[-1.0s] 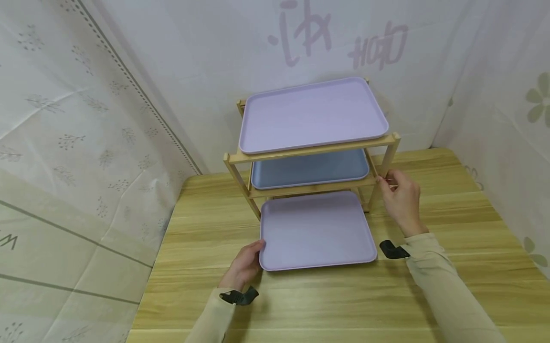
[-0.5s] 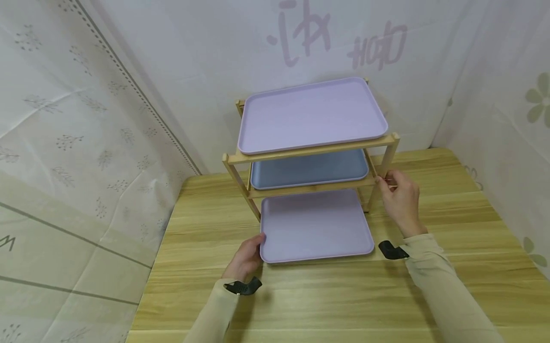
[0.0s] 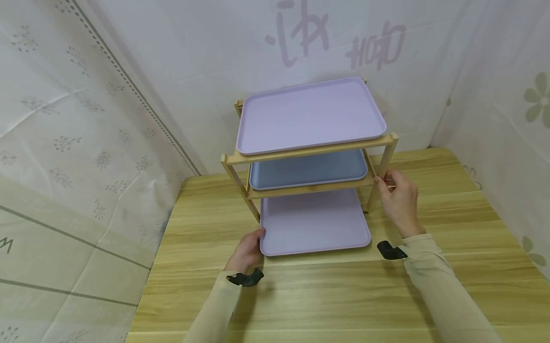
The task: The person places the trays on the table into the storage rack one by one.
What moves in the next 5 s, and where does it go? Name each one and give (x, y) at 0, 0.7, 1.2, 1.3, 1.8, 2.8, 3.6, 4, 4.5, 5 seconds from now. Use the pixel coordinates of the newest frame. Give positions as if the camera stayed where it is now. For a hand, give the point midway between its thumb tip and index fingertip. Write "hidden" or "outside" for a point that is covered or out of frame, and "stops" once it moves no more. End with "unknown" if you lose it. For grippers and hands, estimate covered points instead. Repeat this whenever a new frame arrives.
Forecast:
light purple plastic tray: (314, 218) (312, 213) (312, 213) (312, 213) (313, 211) (312, 210) (311, 203) (311, 202) (310, 201) hidden
left hand: (261, 228) (259, 225) (258, 224) (258, 225) (266, 236) (274, 246) (275, 229) (274, 225) (273, 221) unknown

